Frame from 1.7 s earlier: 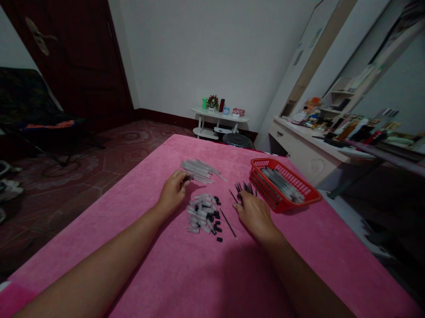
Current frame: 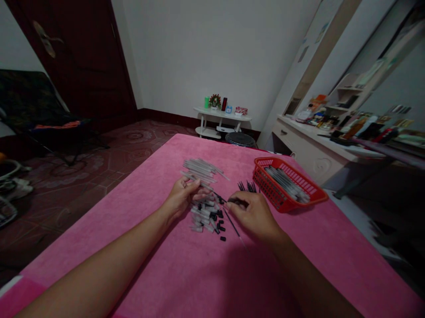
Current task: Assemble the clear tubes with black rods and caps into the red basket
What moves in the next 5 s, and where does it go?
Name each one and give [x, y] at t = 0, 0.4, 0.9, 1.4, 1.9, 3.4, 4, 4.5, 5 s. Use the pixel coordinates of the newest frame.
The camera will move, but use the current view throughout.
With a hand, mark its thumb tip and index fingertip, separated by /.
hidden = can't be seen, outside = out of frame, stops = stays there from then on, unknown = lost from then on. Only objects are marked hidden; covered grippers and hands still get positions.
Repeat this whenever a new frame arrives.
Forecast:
clear pen tube: [199, 183] [201, 187] [188, 177] [189, 179] [194, 183] [206, 190] stops
left hand: [203, 182]/[199, 180] [207, 184]/[202, 184] [187, 177]/[188, 174] [189, 179]/[191, 176] [197, 179]/[197, 182] [212, 189]/[207, 187] stops
right hand: [230, 204]/[227, 208] [231, 204]/[227, 207] [229, 210]/[233, 209] [234, 206]/[234, 206] [225, 215]/[226, 215] [224, 199]/[226, 201] [226, 196]/[226, 205] stops

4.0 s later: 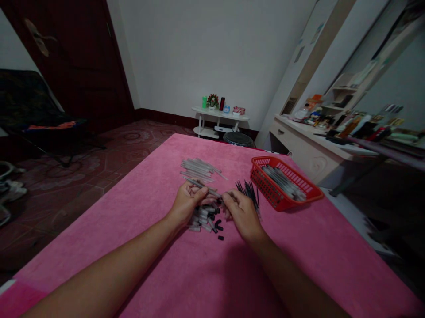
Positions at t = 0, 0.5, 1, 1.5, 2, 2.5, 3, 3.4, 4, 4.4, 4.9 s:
clear pen tube: [204, 190] [205, 190] [205, 191] [204, 190] [204, 189] [193, 177] [196, 174] [204, 189] [215, 190] [216, 191] [217, 195]
translucent pen cap: hidden hidden hidden hidden hidden hidden hidden [226, 197] [235, 188] [232, 190] [229, 194]
left hand: [210, 189]/[205, 187] [210, 188]/[206, 186] [210, 189]/[205, 185] [210, 189]/[206, 188] [210, 190]/[204, 186] [199, 179]/[201, 178] [196, 176]/[200, 177] [198, 183]/[202, 185] [205, 191]/[208, 193] [207, 192]/[209, 197] [208, 198]/[208, 205]
right hand: [223, 195]/[223, 205] [224, 193]/[223, 208] [222, 195]/[223, 208] [220, 198]/[223, 204] [221, 195]/[221, 206] [221, 196]/[219, 204] [216, 198]/[216, 198] [228, 192]/[225, 195] [237, 188]/[234, 189] [231, 194]/[229, 190] [231, 193]/[228, 198]

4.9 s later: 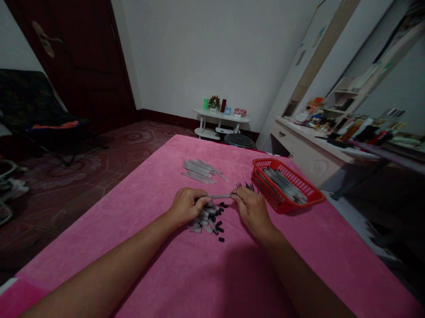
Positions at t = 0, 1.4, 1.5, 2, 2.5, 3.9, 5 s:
clear pen tube: [218, 197] [302, 181] [301, 181] hidden hidden hidden hidden
clear pen tube: hidden hidden hidden hidden [199, 192] [194, 179] [200, 185]
left hand: [209, 199]/[209, 206] [194, 184]/[198, 179] [194, 184]/[198, 179] [194, 185]/[199, 179] [192, 188]/[195, 188] [194, 177]/[194, 177] [208, 187]/[205, 185]
right hand: [233, 195]/[229, 200] [316, 180]/[320, 188] [313, 181]/[319, 188] [311, 184]/[320, 190] [255, 190]/[254, 191] [228, 206]/[225, 207] [228, 201]/[225, 203]

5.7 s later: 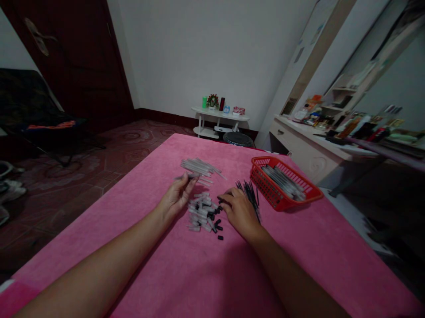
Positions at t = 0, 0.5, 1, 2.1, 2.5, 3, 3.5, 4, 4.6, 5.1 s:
clear pen tube: [188, 177] [198, 184] [201, 186] [203, 186] [203, 186] [203, 186] [203, 186] [186, 173] [197, 187] [206, 192]
left hand: [187, 177]/[188, 175] [205, 184]/[203, 184] [207, 187]/[204, 185] [208, 188]/[203, 184] [208, 188]/[204, 185] [208, 188]/[204, 185] [207, 188]/[203, 185] [189, 172]/[192, 170] [198, 176]/[198, 178] [207, 185]/[205, 185]
right hand: [224, 203]/[217, 198] [222, 197]/[222, 196] [220, 199]/[221, 198] [222, 194]/[221, 206] [222, 194]/[222, 204] [222, 193]/[222, 207] [220, 196]/[221, 204] [207, 229]/[215, 223] [207, 217]/[208, 207] [215, 203]/[213, 210]

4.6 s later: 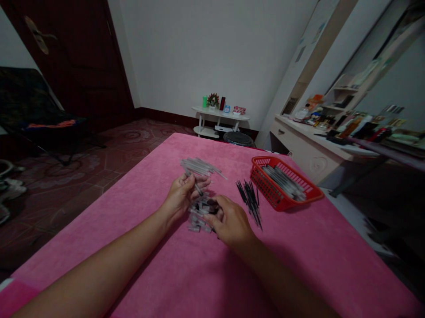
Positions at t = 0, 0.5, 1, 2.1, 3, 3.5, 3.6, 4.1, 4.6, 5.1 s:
clear pen tube: [197, 186] [206, 192] [195, 174] [213, 190] [218, 197] [218, 199] [220, 196] [304, 176] hidden hidden
translucent pen cap: hidden hidden [209, 221] [237, 189] [230, 195] [230, 198] [231, 196] hidden hidden hidden
bunch of clear pen tubes: [199, 167] [199, 167] [199, 167] [199, 167] [199, 167] [199, 167] [199, 167] [199, 167] [205, 169] [204, 174]
left hand: [198, 175]/[198, 178] [208, 185]/[205, 184] [198, 177]/[202, 176] [209, 195]/[215, 190] [210, 197]/[209, 207] [211, 200]/[205, 205] [211, 196]/[209, 201] [201, 160]/[204, 154] [207, 169]/[210, 164] [208, 180]/[209, 171]
right hand: [207, 216]/[208, 207] [215, 203]/[213, 210] [211, 222]/[213, 222] [240, 186]/[240, 186] [232, 195]/[229, 198] [231, 195]/[232, 208] [234, 191]/[236, 204] [319, 177]/[316, 184] [324, 172]/[323, 174] [225, 180]/[226, 174]

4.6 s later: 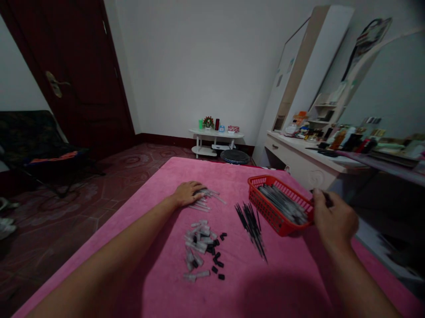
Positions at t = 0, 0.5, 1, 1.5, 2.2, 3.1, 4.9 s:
bunch of clear pen tubes: [200, 198] [199, 205] [194, 205] [197, 209] stops
left hand: [204, 194]/[207, 188] [205, 206]/[206, 196] [185, 192]/[189, 194] [195, 196]/[195, 192] [195, 197]/[193, 195] [198, 202]/[194, 196] [170, 190]/[174, 185]
right hand: [317, 192]/[318, 193] [222, 206]/[222, 199] [206, 192]/[204, 197] [199, 198]/[197, 195] [205, 206]/[205, 197] [204, 211]/[204, 197] [212, 223]/[206, 223]

